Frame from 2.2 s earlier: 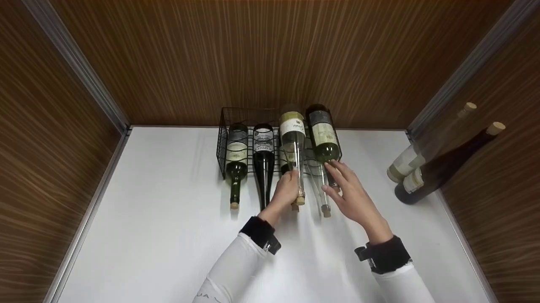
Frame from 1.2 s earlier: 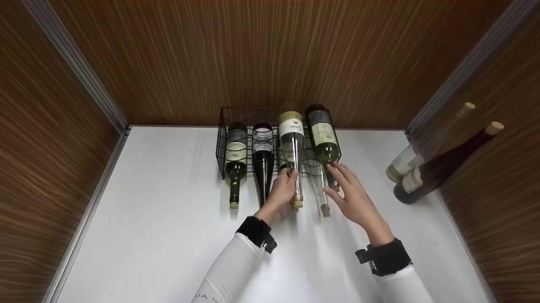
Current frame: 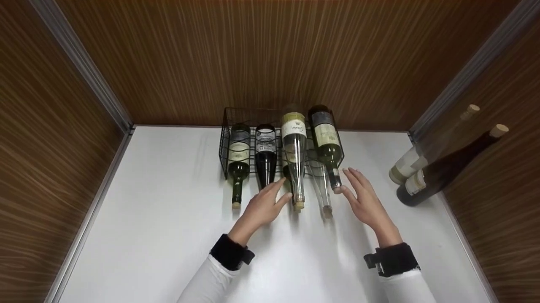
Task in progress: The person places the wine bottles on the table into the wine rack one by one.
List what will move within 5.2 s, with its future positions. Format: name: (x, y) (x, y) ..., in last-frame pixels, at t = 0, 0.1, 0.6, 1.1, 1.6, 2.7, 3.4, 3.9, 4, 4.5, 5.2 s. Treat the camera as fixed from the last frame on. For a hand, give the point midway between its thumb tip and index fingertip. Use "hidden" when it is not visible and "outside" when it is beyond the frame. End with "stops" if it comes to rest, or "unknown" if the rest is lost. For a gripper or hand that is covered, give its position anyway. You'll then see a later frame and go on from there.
tall dark tapered wine bottle: (442, 173) (442, 173) (442, 173) (442, 173) (442, 173) (443, 172) (442, 173) (439, 177) (438, 178) (430, 179) (412, 167)
left hand: (292, 183) (290, 185) (281, 190) (289, 195) (298, 193) (329, 199) (331, 199) (327, 199) (325, 198) (315, 189) (310, 182)
right hand: (347, 177) (351, 177) (371, 180) (401, 179) (424, 185) (439, 180) (434, 178) (432, 182) (431, 183) (422, 183) (411, 173)

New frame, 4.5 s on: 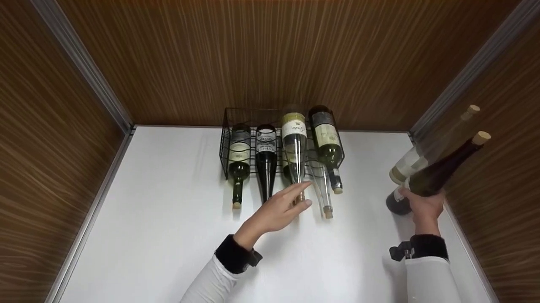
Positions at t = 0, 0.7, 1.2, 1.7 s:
tall dark tapered wine bottle: (430, 179) (412, 167) (391, 160) (376, 166)
left hand: (316, 189) (311, 182) (309, 170) (304, 158)
right hand: (422, 183) (412, 173) (398, 169) (388, 167)

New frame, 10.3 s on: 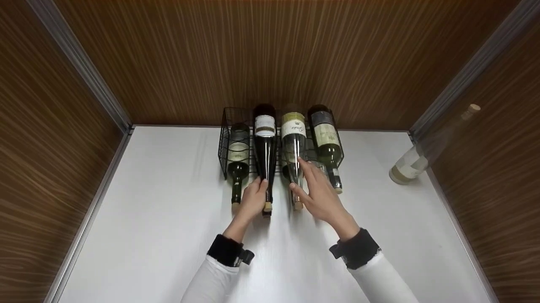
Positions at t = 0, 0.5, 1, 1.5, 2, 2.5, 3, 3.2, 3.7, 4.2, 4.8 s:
clear wine bottle with white and yellow label: (427, 151) (427, 151) (427, 151) (427, 151) (427, 151) (427, 151) (427, 151) (427, 151) (426, 149) (421, 150) (412, 150)
left hand: (271, 175) (267, 171) (273, 174) (280, 171) (295, 174) (310, 179) (314, 182) (314, 182) unknown
right hand: (300, 169) (304, 170) (321, 165) (354, 162) (377, 161) (405, 155) (433, 158) (440, 152) (438, 145) (433, 145) (422, 144)

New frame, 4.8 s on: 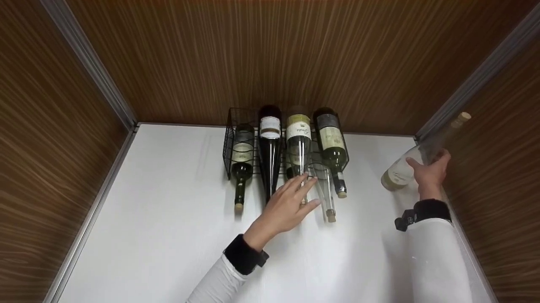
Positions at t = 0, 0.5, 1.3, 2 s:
clear wine bottle with white and yellow label: (419, 157) (409, 160) (398, 162) (383, 162)
left hand: (322, 186) (321, 186) (331, 178) (324, 156)
right hand: (429, 150) (413, 152) (399, 152) (379, 157)

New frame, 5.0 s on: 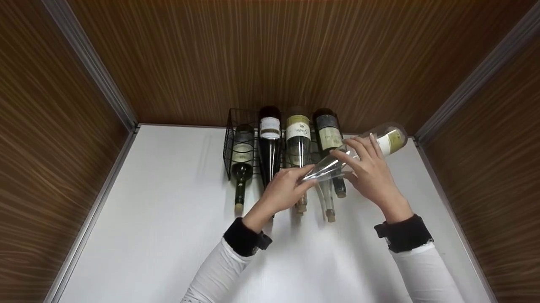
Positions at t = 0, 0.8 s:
clear wine bottle with white and yellow label: (353, 154) (330, 149)
left hand: (321, 170) (303, 168)

